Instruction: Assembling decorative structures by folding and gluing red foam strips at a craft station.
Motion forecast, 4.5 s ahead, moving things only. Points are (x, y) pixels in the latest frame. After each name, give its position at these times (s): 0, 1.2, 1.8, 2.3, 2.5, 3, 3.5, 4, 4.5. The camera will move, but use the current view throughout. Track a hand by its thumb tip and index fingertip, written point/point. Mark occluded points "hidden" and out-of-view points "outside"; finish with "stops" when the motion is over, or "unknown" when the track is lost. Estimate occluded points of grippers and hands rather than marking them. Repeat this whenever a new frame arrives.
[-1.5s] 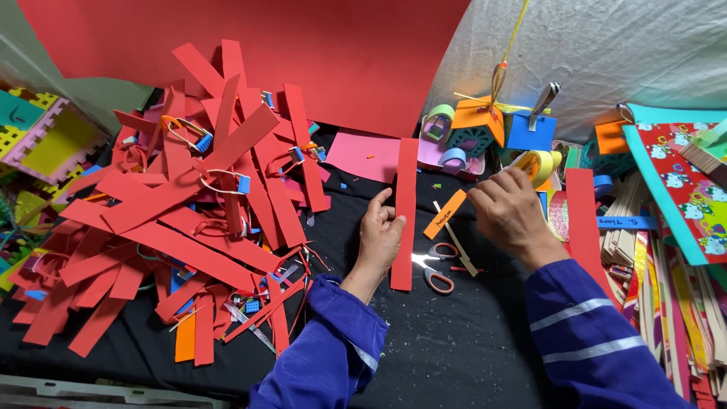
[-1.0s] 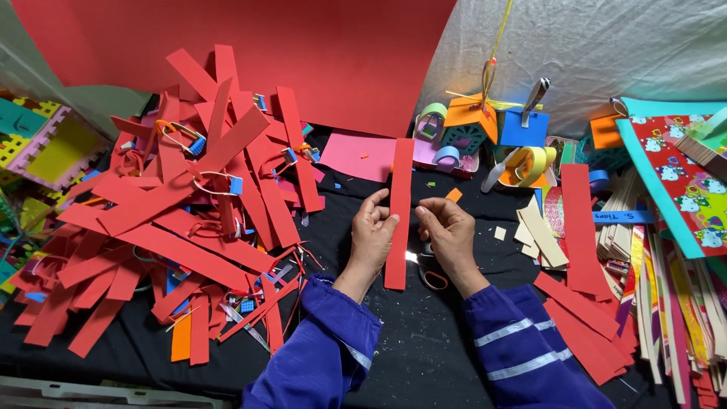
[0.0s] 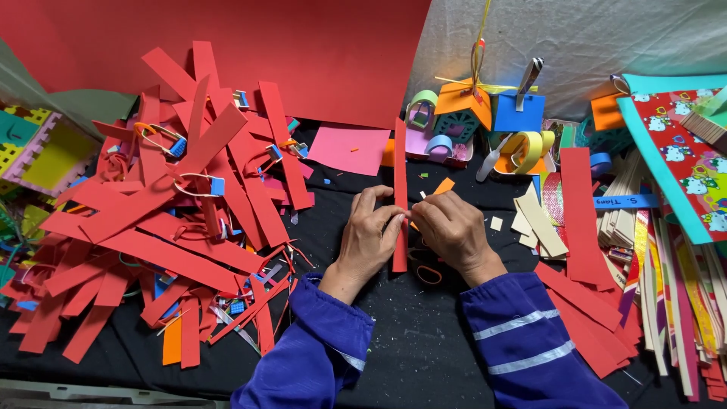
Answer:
right hand: (408, 209)/(416, 210) (408, 211)/(416, 208) (410, 205)/(420, 201) (407, 212)/(416, 209) (408, 213)/(417, 209) (406, 213)/(415, 208) (406, 214)/(414, 210) (404, 212)/(414, 206) (428, 201)/(423, 196)

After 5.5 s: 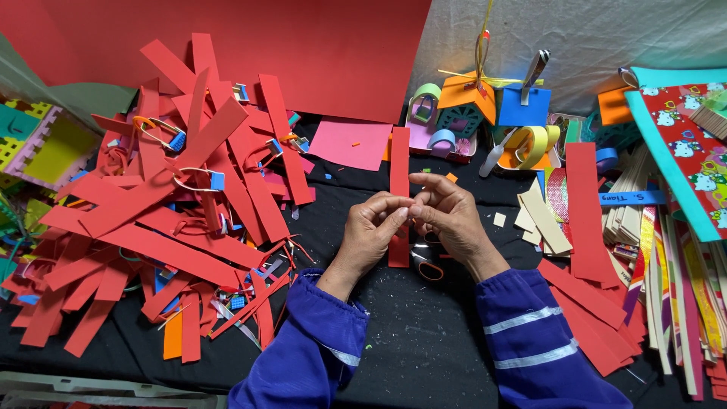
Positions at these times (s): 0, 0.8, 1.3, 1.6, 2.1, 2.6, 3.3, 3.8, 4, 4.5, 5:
small scissors: (424, 258) (424, 258) (424, 258) (424, 258) (424, 258) (424, 258) (424, 258) (424, 258) (424, 258) (433, 257) (449, 223)
orange foam name label: (450, 178) (450, 178) (450, 178) (450, 178) (450, 178) (450, 178) (450, 178) (450, 178) (450, 178) (450, 178) (472, 179)
thin cream foam stick: hidden hidden hidden hidden hidden hidden hidden (461, 243) (461, 243) (461, 243) (437, 195)
left hand: (407, 208)/(412, 200) (417, 229)/(420, 223) (421, 238)/(419, 238) (422, 237)/(418, 240) (434, 242)/(432, 246) (429, 242)/(426, 244) (425, 243)/(417, 248) (358, 174)/(355, 188) (367, 178)/(366, 190) (382, 187)/(391, 178) (377, 184)/(384, 175)
right hand: (409, 209)/(412, 178) (418, 232)/(411, 182) (422, 245)/(410, 190) (422, 246)/(409, 189) (430, 255)/(403, 191) (428, 251)/(409, 190) (422, 253)/(407, 193) (423, 210)/(427, 207) (427, 211)/(428, 202) (408, 262)/(415, 232) (442, 237)/(449, 223)

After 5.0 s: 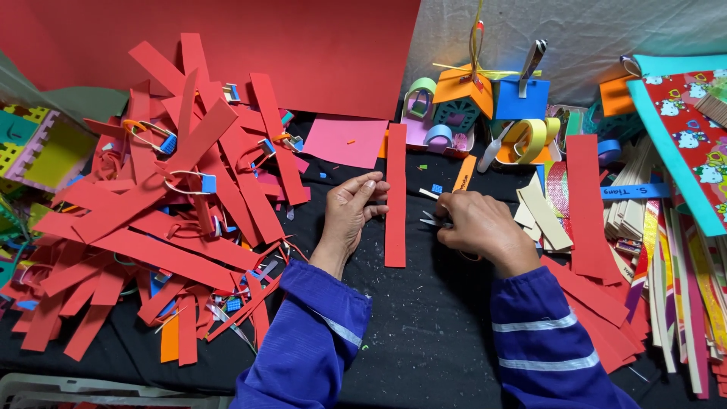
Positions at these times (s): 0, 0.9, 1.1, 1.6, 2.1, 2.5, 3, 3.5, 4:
small scissors: (441, 224) (373, 192) (376, 201) (422, 178) (427, 177) (436, 176) (444, 172) (442, 174) (428, 179)
pink foam square: (345, 142) (345, 142) (345, 142) (345, 142) (345, 142) (345, 142) (345, 137) (321, 139) (347, 155)
orange foam name label: (465, 178) (451, 190) (451, 190) (451, 190) (451, 190) (451, 190) (451, 190) (451, 190) hidden
thin cream foam stick: (431, 194) (449, 206) (449, 206) (449, 206) (449, 206) (449, 206) (449, 206) (449, 206) hidden
left hand: (373, 182)/(380, 174) (386, 179)/(371, 155) (384, 182)/(372, 159) (367, 177)/(354, 166) (384, 188)/(367, 172) (393, 185)/(364, 163) (358, 178)/(353, 164) (355, 180)/(353, 179) (359, 187)/(354, 174)
right hand: (439, 236)/(446, 221) (384, 188)/(365, 163) (391, 200)/(371, 173) (421, 187)/(423, 154) (424, 187)/(426, 158) (428, 186)/(432, 155) (434, 180)/(438, 151) (431, 180)/(436, 153) (428, 187)/(429, 163)

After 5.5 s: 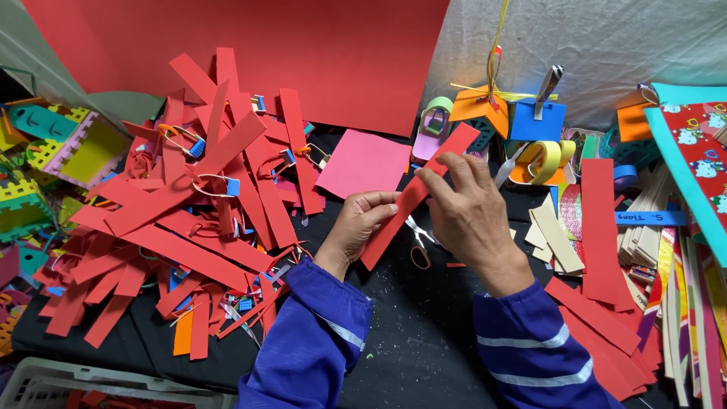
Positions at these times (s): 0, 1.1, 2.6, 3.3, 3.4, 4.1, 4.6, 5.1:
red foam strip: (413, 194) (424, 189) (422, 186) (433, 188) (432, 190) (440, 166) (447, 170) (452, 180)
left hand: (402, 208)/(407, 197) (413, 211)/(420, 207) (402, 204)/(410, 194) (416, 214)/(418, 198) (416, 217)/(423, 209) (425, 227)/(421, 213) (430, 229)/(428, 197) (427, 240)/(439, 209)
right hand: (435, 198)/(422, 173) (441, 183)/(436, 163) (431, 184)/(437, 159) (436, 185)/(443, 156) (439, 187)/(444, 156) (453, 180)/(451, 149) (453, 184)/(449, 158) (460, 187)/(451, 164)

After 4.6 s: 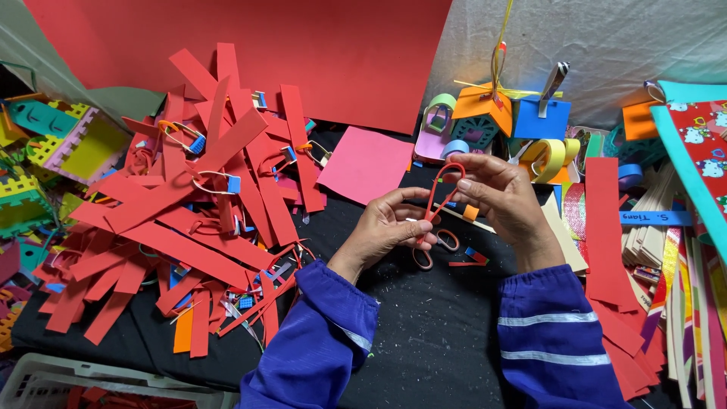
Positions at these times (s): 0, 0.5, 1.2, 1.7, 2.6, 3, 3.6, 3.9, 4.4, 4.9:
red foam strip: (450, 167) (456, 178) (456, 168) (443, 179) (415, 188) stops
left hand: (432, 227)/(431, 194) (429, 238)/(442, 206) (429, 225)/(433, 192) (430, 221)/(421, 177) (407, 229)/(406, 200) (404, 225)/(406, 198) (399, 224)/(400, 198) (400, 224)/(400, 197) (391, 225)/(395, 202) (389, 226)/(394, 204)
right hand: (457, 182)/(453, 155) (464, 185)/(455, 161) (459, 184)/(453, 156) (454, 185)/(454, 153) (419, 211)/(416, 179) (427, 210)/(421, 178) (427, 213)/(420, 182) (430, 213)/(422, 182) (434, 218)/(426, 190) (436, 219)/(428, 191)

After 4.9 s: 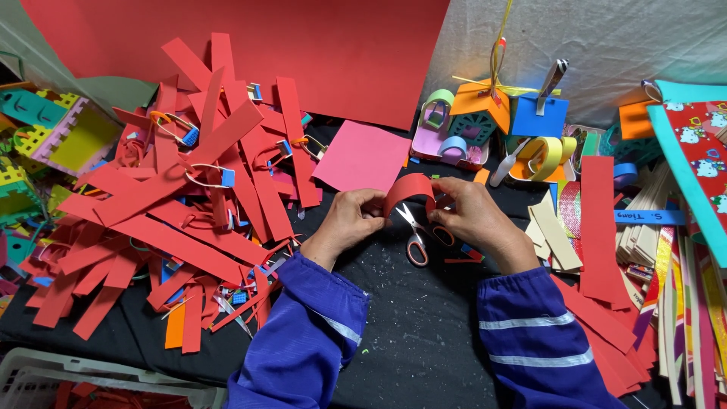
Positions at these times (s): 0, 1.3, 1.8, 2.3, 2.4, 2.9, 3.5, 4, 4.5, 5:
red foam strip: (410, 184) (412, 182) (408, 173) (333, 114) (333, 114) (353, 120) (437, 169) (491, 188) (401, 155) (401, 155)
left hand: (385, 222)/(391, 200) (385, 221)/(390, 201) (390, 218)/(387, 197) (369, 182)/(361, 168) (369, 181)/(360, 169) (369, 191)/(380, 179) (411, 236)/(426, 234) (364, 184)/(358, 172) (349, 165)/(355, 167) (366, 178)/(366, 176)
right hand: (432, 216)/(425, 187) (430, 214)/(426, 190) (429, 214)/(428, 186) (419, 244)/(415, 215) (418, 244)/(415, 218) (424, 226)/(419, 195) (452, 168)/(448, 147) (491, 155)/(482, 149) (464, 184)/(448, 156) (494, 209)/(489, 211)

